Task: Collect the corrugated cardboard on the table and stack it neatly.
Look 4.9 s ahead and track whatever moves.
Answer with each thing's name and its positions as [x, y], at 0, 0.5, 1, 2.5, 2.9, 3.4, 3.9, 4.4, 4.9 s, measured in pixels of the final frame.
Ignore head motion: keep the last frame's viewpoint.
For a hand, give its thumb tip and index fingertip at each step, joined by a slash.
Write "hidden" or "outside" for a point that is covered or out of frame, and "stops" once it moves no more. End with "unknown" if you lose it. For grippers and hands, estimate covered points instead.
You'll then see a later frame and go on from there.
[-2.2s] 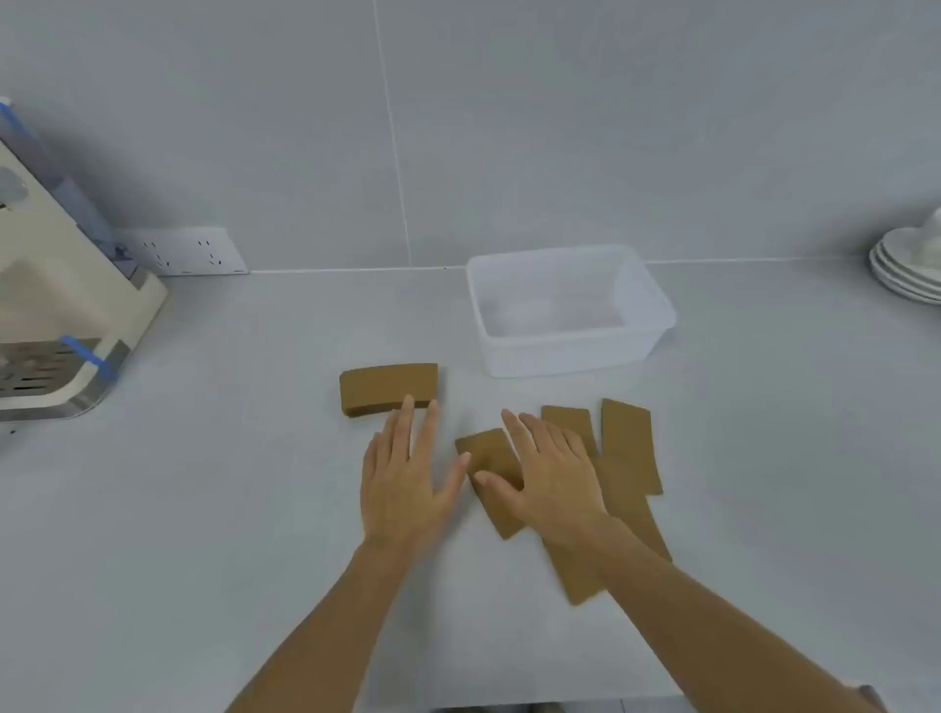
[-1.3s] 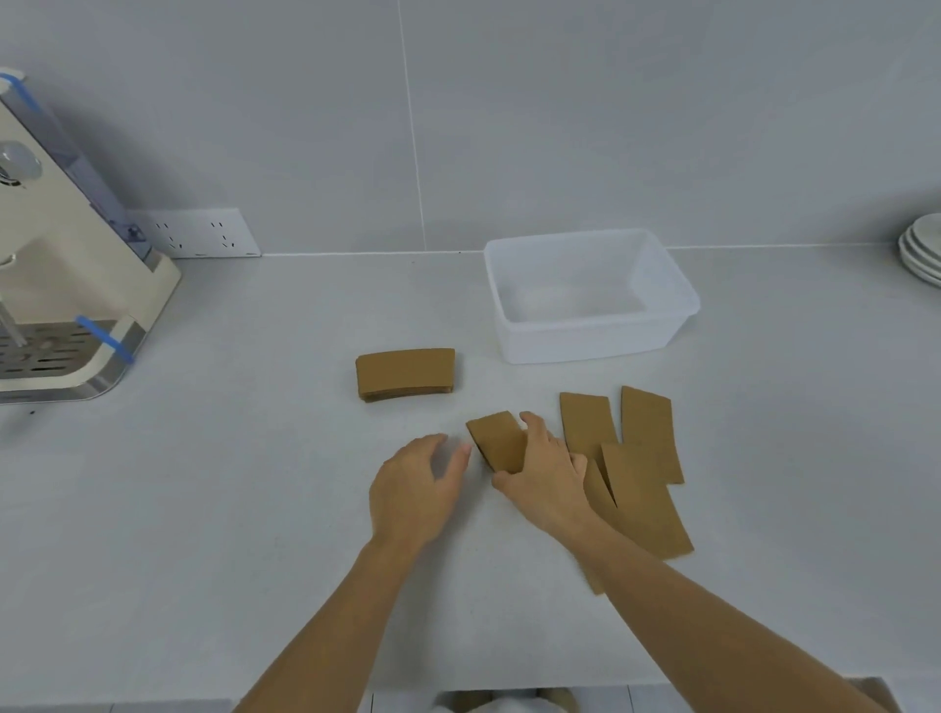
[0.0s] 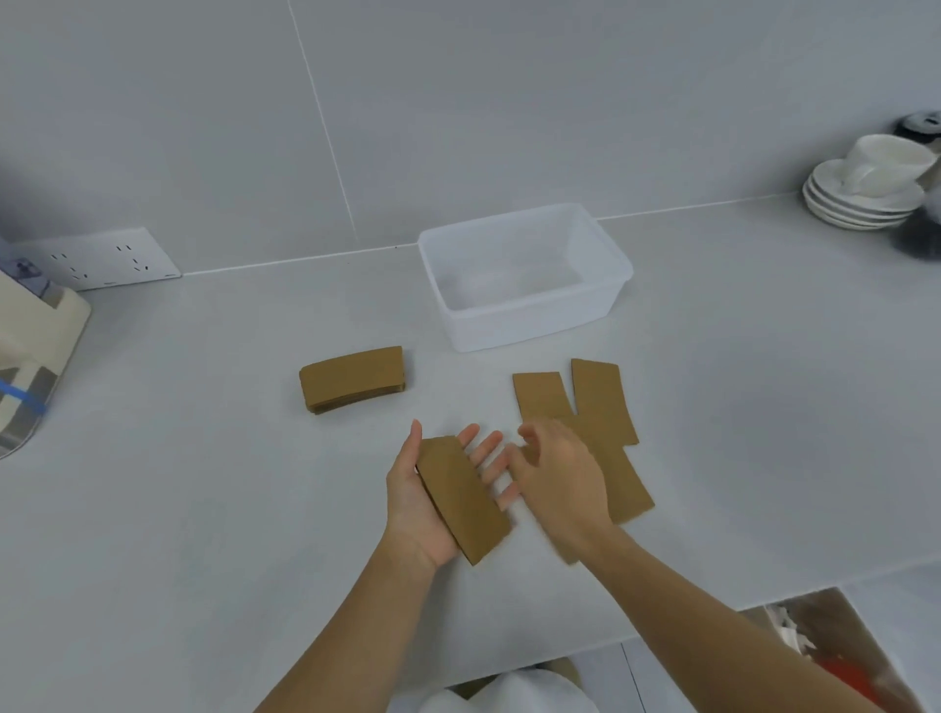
brown cardboard sleeve: [463, 497] [451, 490] [435, 489] hidden hidden hidden hidden hidden hidden
brown cardboard sleeve: [563, 541] [532, 473] [513, 443] [504, 491] [512, 478] [491, 461] hidden hidden hidden
brown cardboard sleeve: [616, 475] [616, 475] [616, 475] [593, 451] [599, 458] [521, 421] [506, 449] [517, 461] [505, 460]
left hand: [428, 419]/[489, 426] [413, 416]/[471, 420] [393, 415]/[454, 416] [470, 411]/[517, 426] [470, 401]/[522, 419] [458, 387]/[524, 405] [482, 389]/[524, 402] [483, 392]/[516, 403] [469, 398]/[502, 404]
right hand: [511, 438]/[517, 423] [514, 483]/[556, 431] [497, 445]/[528, 403] [569, 460]/[620, 422] [590, 482]/[641, 438] [511, 450]/[534, 414] [499, 477]/[512, 446] [590, 411]/[617, 398] [576, 425]/[620, 391]

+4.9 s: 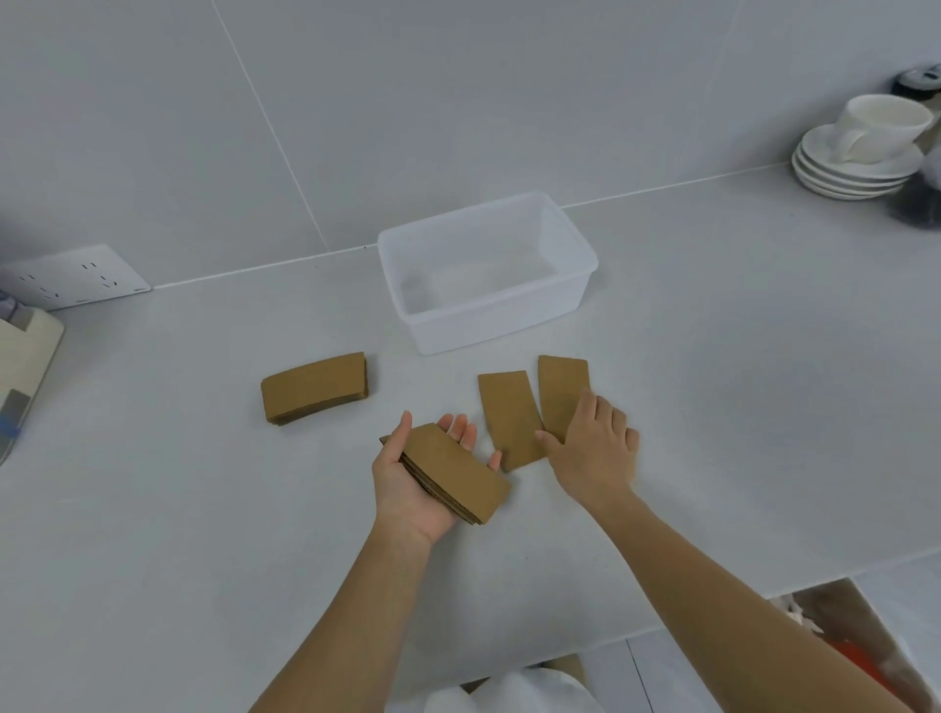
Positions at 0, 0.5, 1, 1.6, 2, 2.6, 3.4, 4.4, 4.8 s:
brown cardboard sleeve: [454, 470] [457, 454] [453, 448] hidden hidden hidden hidden hidden hidden
brown cardboard sleeve: [563, 393] [562, 397] [557, 385] [417, 436] [406, 465] [395, 470] hidden hidden hidden
brown cardboard sleeve: [512, 419] [512, 419] [512, 419] [512, 419] [512, 419] [502, 408] [387, 446] [372, 522] [348, 501]
left hand: [419, 406]/[460, 409] [418, 396]/[457, 395] [410, 393]/[456, 392] [369, 394]/[425, 388] [374, 412]/[407, 410] [359, 419]/[392, 414] [353, 403]/[407, 404] [404, 484]/[434, 469] [366, 478]/[417, 464]
right hand: [541, 426]/[587, 389] [544, 427]/[588, 391] [550, 416]/[581, 374] [427, 470]/[430, 422] [416, 451]/[433, 421] [491, 435]/[535, 391] [394, 473]/[404, 429] [391, 461]/[378, 428] [386, 455]/[383, 425]

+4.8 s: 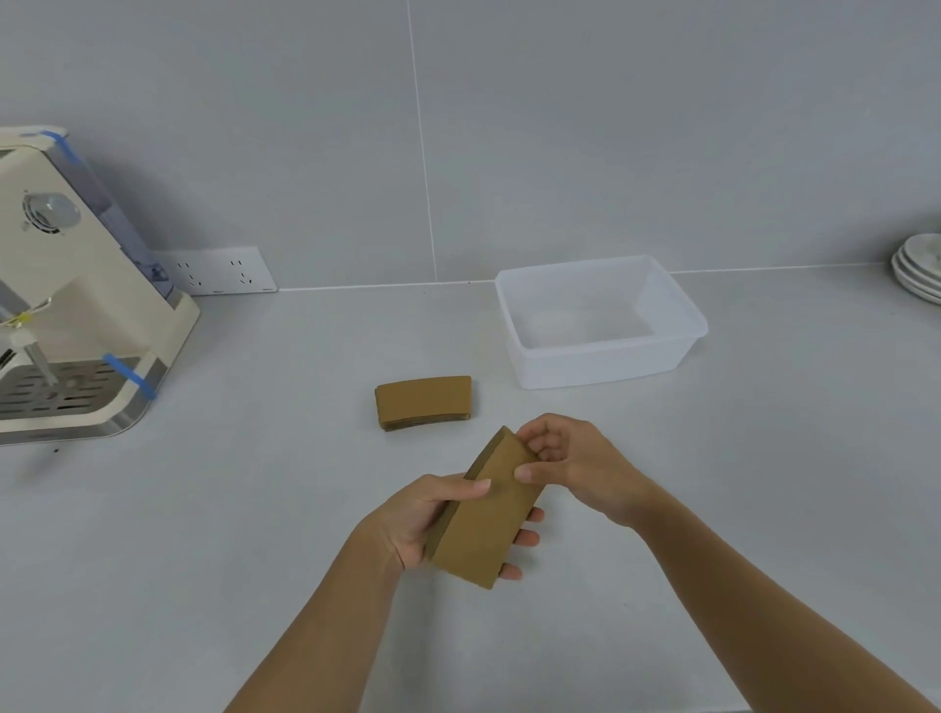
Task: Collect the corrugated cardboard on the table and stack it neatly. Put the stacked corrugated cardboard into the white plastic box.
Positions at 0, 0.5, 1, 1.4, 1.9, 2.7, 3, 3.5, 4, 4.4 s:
brown cardboard sleeve: [487, 509] [471, 435] [441, 412] [421, 386] [422, 392] [427, 420] [434, 427] [440, 431] [439, 442] [445, 455]
stack of brown cardboard sleeves: [423, 401] [423, 401] [423, 401] [423, 401] [425, 417] [421, 390] [427, 393] [432, 400] [432, 414] [442, 424]
left hand: [504, 490]/[538, 488] [443, 449]/[450, 428] [405, 415]/[406, 417] [403, 380]/[386, 388] [408, 391]/[377, 389] [408, 428]/[386, 397] [411, 425]/[387, 397] [388, 390]/[397, 404] [390, 396]/[402, 419] [405, 416]/[409, 401]
right hand: [511, 473]/[510, 445] [506, 421]/[520, 404] [474, 401]/[486, 395] [451, 380]/[468, 378] [447, 388]/[468, 388] [453, 419]/[448, 399] [463, 424]/[457, 391] [461, 382]/[460, 400] [461, 397]/[454, 400] [473, 402]/[466, 398]

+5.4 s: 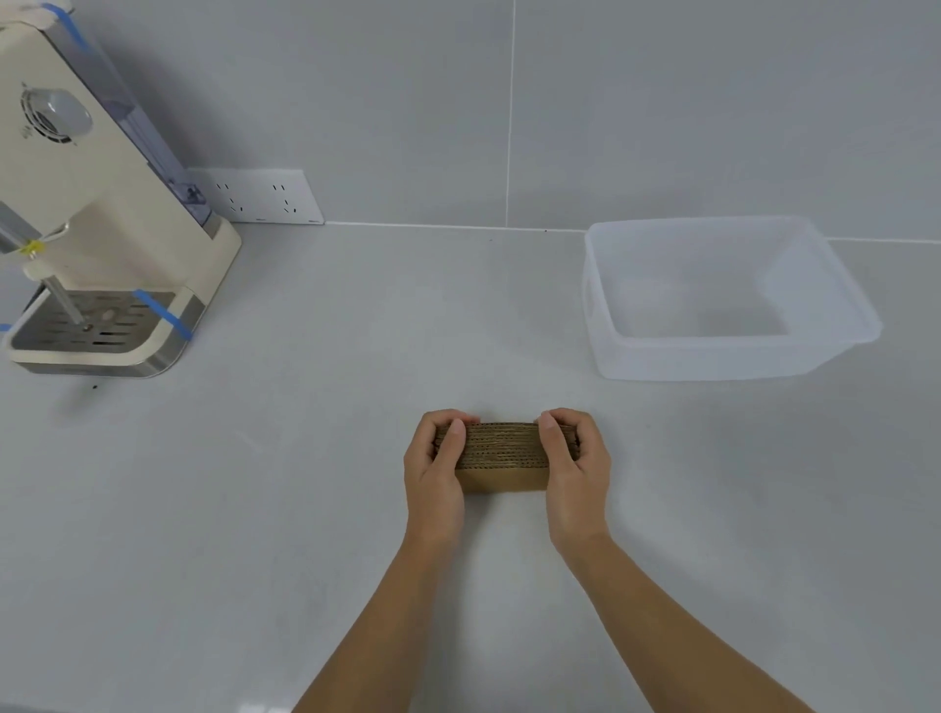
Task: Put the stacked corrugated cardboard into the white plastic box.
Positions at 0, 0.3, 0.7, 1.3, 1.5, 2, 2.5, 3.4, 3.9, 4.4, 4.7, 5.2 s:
brown cardboard sleeve: [504, 479] [504, 480] [500, 482] [506, 477] [508, 477] [506, 474] [504, 455] [655, 235] [699, 251] [686, 276] [682, 281] [678, 282]
stack of brown cardboard sleeves: [503, 440] [505, 437] [498, 439] [504, 434] [506, 433] [505, 429] [502, 410] [663, 178] hidden hidden hidden hidden
left hand: [463, 419]/[479, 423] [472, 426]/[477, 419] [477, 492]/[460, 428] [469, 479]/[456, 429] [468, 479]/[455, 428] [465, 477]/[458, 426] [465, 461]/[455, 413] [601, 237]/[591, 195] [665, 248]/[649, 254] [655, 270]/[634, 273] [653, 280]/[629, 280] [649, 279]/[635, 276]
right hand: [541, 414]/[537, 419] [543, 412]/[533, 429] [543, 410]/[535, 431] [550, 439]/[547, 404] [552, 496]/[551, 408] [544, 480]/[543, 430] [544, 460]/[549, 414] [704, 240]/[715, 198] [744, 250]/[728, 249] [718, 274]/[714, 277] [713, 272]/[707, 280] [708, 267]/[706, 281]

